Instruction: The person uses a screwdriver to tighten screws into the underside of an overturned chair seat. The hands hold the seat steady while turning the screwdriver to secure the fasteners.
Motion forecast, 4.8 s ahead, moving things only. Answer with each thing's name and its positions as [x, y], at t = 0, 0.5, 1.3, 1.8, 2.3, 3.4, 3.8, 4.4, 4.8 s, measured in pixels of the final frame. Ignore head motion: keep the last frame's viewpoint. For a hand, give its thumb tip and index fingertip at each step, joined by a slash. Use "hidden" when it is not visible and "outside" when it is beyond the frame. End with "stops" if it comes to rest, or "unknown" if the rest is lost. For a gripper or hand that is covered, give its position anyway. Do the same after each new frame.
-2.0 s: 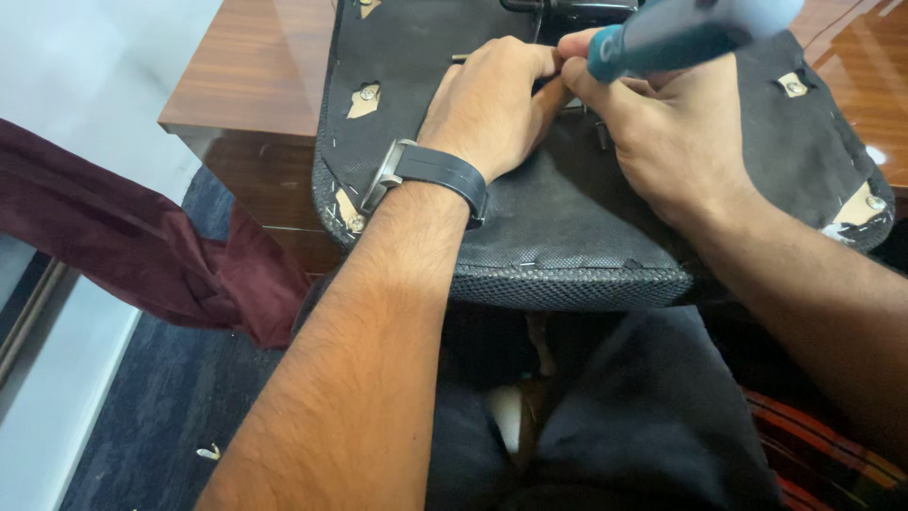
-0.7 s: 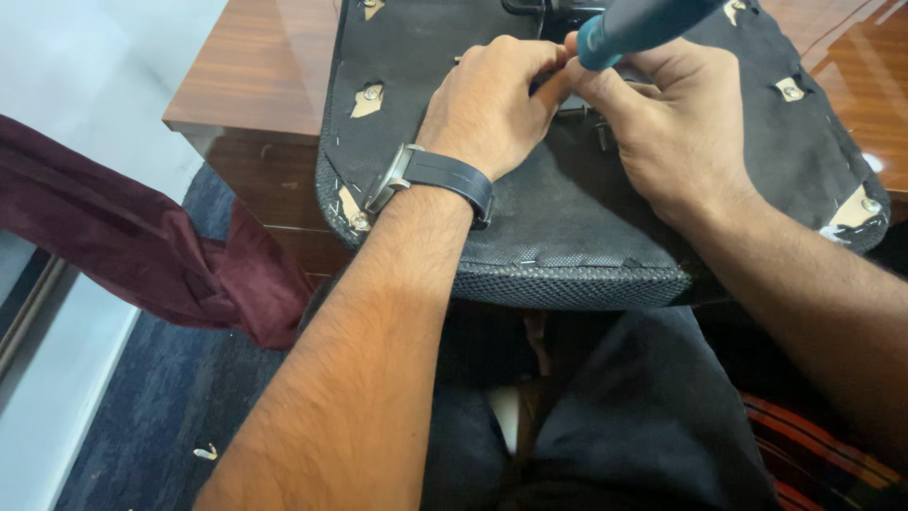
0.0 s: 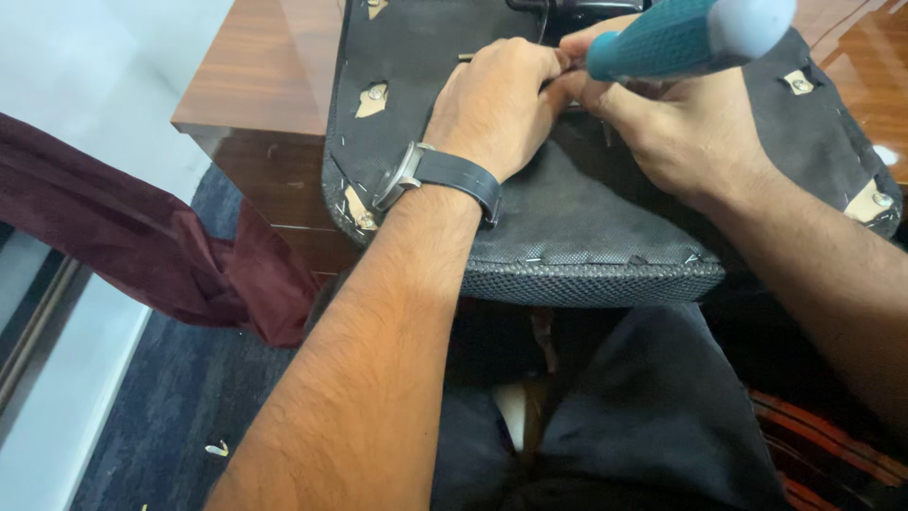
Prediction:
teal and grey screwdriver: [667, 40] [674, 29] [658, 40] [669, 42] [677, 38] [677, 37] [692, 58] [681, 35] [656, 35]
left hand: [576, 81]/[567, 74] [576, 73]/[565, 77] [570, 81]/[580, 54] [577, 71]/[590, 61] [573, 77]/[572, 79] [570, 73]/[566, 66] [575, 82]/[572, 68] [573, 70]/[573, 70] [570, 70]/[580, 72]
right hand: [580, 88]/[579, 65] [585, 70]/[581, 47] [581, 71]/[584, 62] [575, 69]/[593, 79] [573, 70]/[581, 63] [587, 79]/[586, 54] [587, 92]/[597, 71] [580, 76]/[586, 55] [578, 67]/[578, 68]

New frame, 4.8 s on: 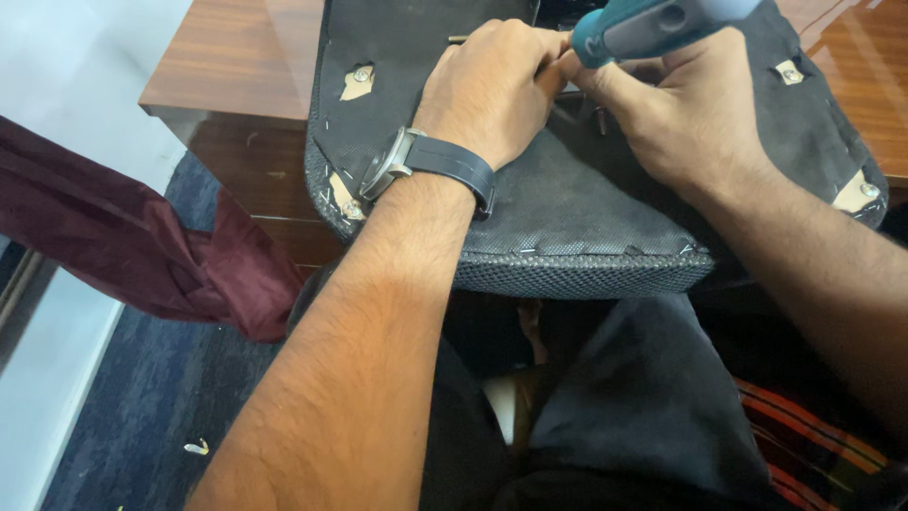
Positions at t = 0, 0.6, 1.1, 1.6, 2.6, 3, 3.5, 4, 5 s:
teal and grey screwdriver: [648, 24] [663, 23] [667, 17] [687, 35] [665, 20] [660, 18] [640, 21] outside [679, 31]
left hand: [560, 61]/[570, 63] [567, 66]/[561, 56] [570, 65]/[557, 60] [574, 68]/[560, 65] [572, 65]/[568, 49] [575, 64]/[571, 61] [567, 61]/[573, 58] [578, 52]/[574, 44] [571, 68]/[567, 52]
right hand: [570, 57]/[569, 58] [581, 68]/[579, 49] [589, 66]/[583, 47] [576, 67]/[572, 45] [601, 62]/[580, 35] [581, 70]/[580, 46] [577, 49]/[570, 37] [594, 52]/[584, 33] [578, 58]/[577, 44]

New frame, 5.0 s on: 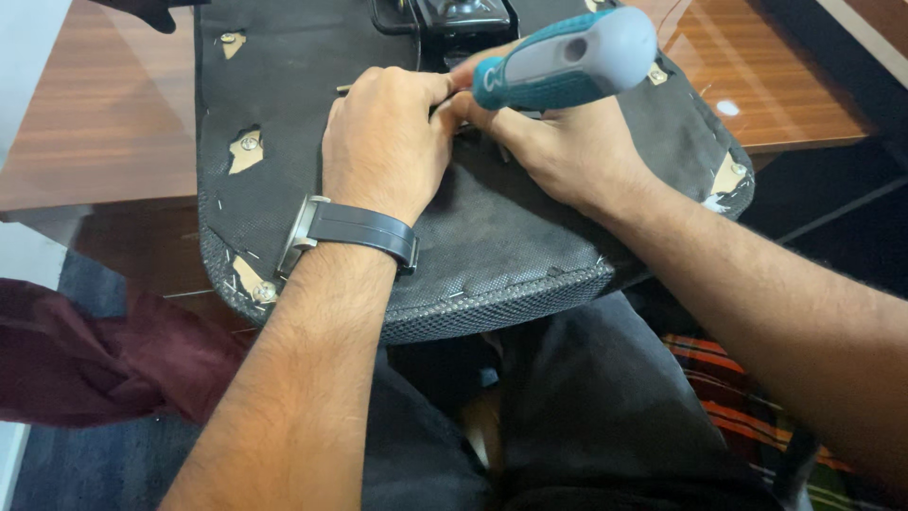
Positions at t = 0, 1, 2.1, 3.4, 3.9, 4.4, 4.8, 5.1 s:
teal and grey screwdriver: [550, 68] [540, 37] [541, 24] [539, 34] [546, 55] [545, 55] [525, 50] [503, 65]
left hand: [462, 106]/[456, 91] [463, 93]/[458, 90] [465, 94]/[469, 75] [471, 91]/[463, 91] [466, 99]/[464, 98] [467, 102]/[467, 78] [468, 93]/[473, 75] [462, 96]/[455, 95]
right hand: [462, 102]/[460, 87] [479, 101]/[463, 70] [478, 97]/[474, 75] [480, 102]/[471, 84] [468, 101]/[466, 81] [475, 103]/[470, 78] [477, 105]/[482, 103] [467, 99]/[455, 84]

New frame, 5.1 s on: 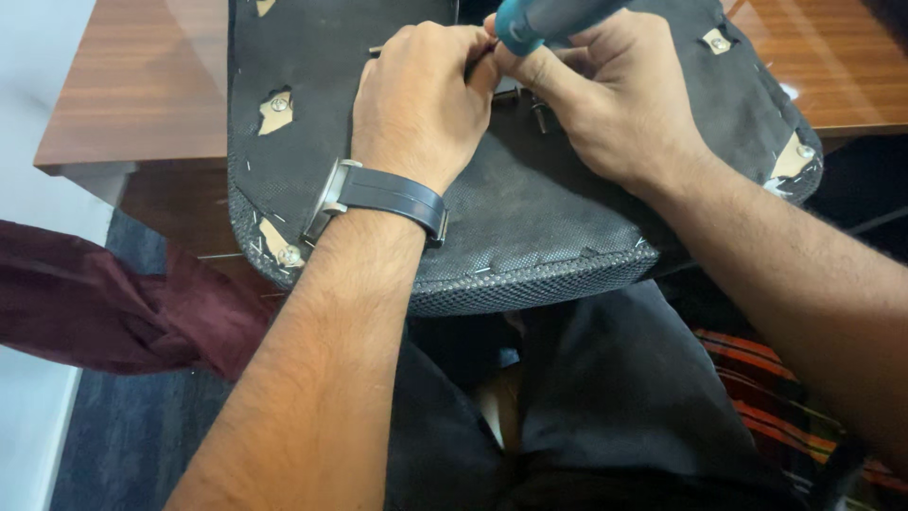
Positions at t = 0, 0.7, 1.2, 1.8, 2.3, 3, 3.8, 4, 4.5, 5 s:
teal and grey screwdriver: [550, 14] [582, 18] [580, 22] [539, 30] [606, 34] [556, 35] [542, 42] [527, 30] [590, 66] [580, 91]
left hand: [502, 54]/[494, 53] [510, 59]/[505, 48] [509, 63]/[511, 47] [506, 59]/[501, 54] [511, 65]/[501, 48] [504, 61]/[499, 52] [490, 69]/[488, 72] [485, 70]/[493, 69] [492, 74]/[495, 55] [499, 73]/[493, 55]
right hand: [508, 54]/[495, 37] [513, 47]/[511, 39] [504, 50]/[503, 49] [519, 62]/[507, 53] [516, 69]/[503, 46] [515, 63]/[505, 57] [507, 84]/[504, 55] [499, 74]/[505, 64] [506, 90]/[492, 55] [511, 134]/[502, 25]

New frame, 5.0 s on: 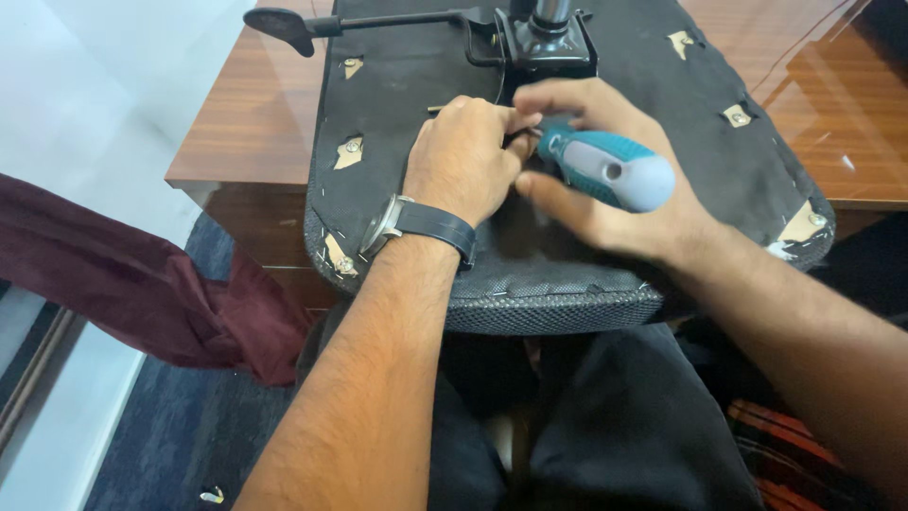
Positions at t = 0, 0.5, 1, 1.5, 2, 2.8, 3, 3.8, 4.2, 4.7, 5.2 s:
teal and grey screwdriver: [593, 160] [604, 155] [607, 163] [607, 162] [614, 126] [596, 135] [607, 148] [597, 153] stops
left hand: [534, 138]/[530, 123] [545, 145]/[556, 118] [550, 146]/[555, 129] [541, 147]/[531, 120] [541, 132]/[536, 129] [540, 133]/[549, 126] [548, 141]/[551, 134] [549, 142]/[555, 134] [541, 141]/[549, 134] [534, 138]/[538, 135] [543, 141]/[554, 134]
right hand: [537, 190]/[533, 110] [538, 170]/[578, 116] [571, 201]/[613, 122] [592, 187]/[619, 106] [585, 162]/[639, 94] [576, 182]/[616, 103] [547, 170]/[615, 95] [543, 180]/[600, 91] [543, 177]/[589, 102] [551, 183]/[559, 123] [539, 168]/[579, 112]

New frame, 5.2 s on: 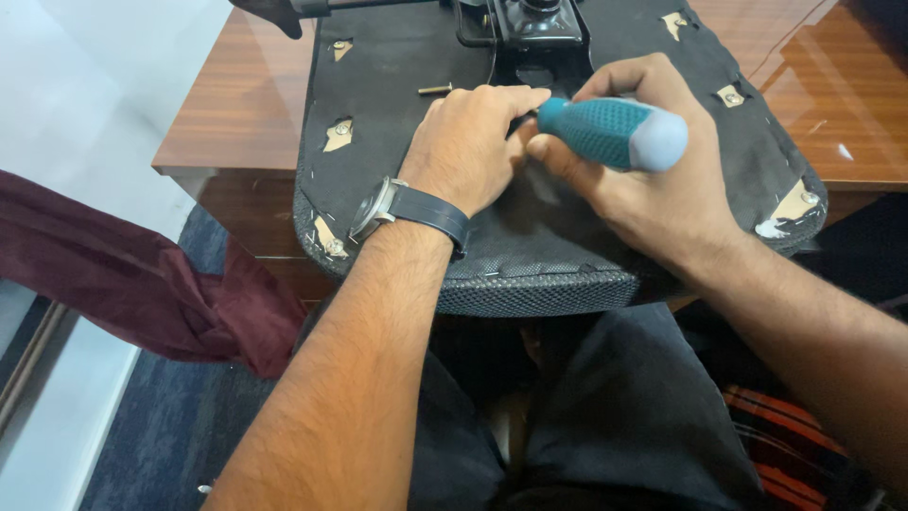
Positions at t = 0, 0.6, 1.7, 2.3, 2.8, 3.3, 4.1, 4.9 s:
teal and grey screwdriver: [599, 129] [592, 135] [581, 134] [583, 143] [601, 128] [589, 133] [585, 128] [581, 147]
left hand: [543, 120]/[555, 113] [534, 127]/[542, 110] [550, 143]/[545, 115] [536, 127]/[545, 109] [538, 126]/[551, 111] [537, 124]/[551, 84] [535, 127]/[543, 117] [529, 136]/[540, 119]
right hand: [539, 148]/[581, 87] [565, 162]/[567, 103] [540, 160]/[557, 97] [554, 172]/[559, 91] [566, 156]/[562, 100] [536, 154]/[568, 90] [542, 152]/[568, 91] [534, 170]/[547, 106]

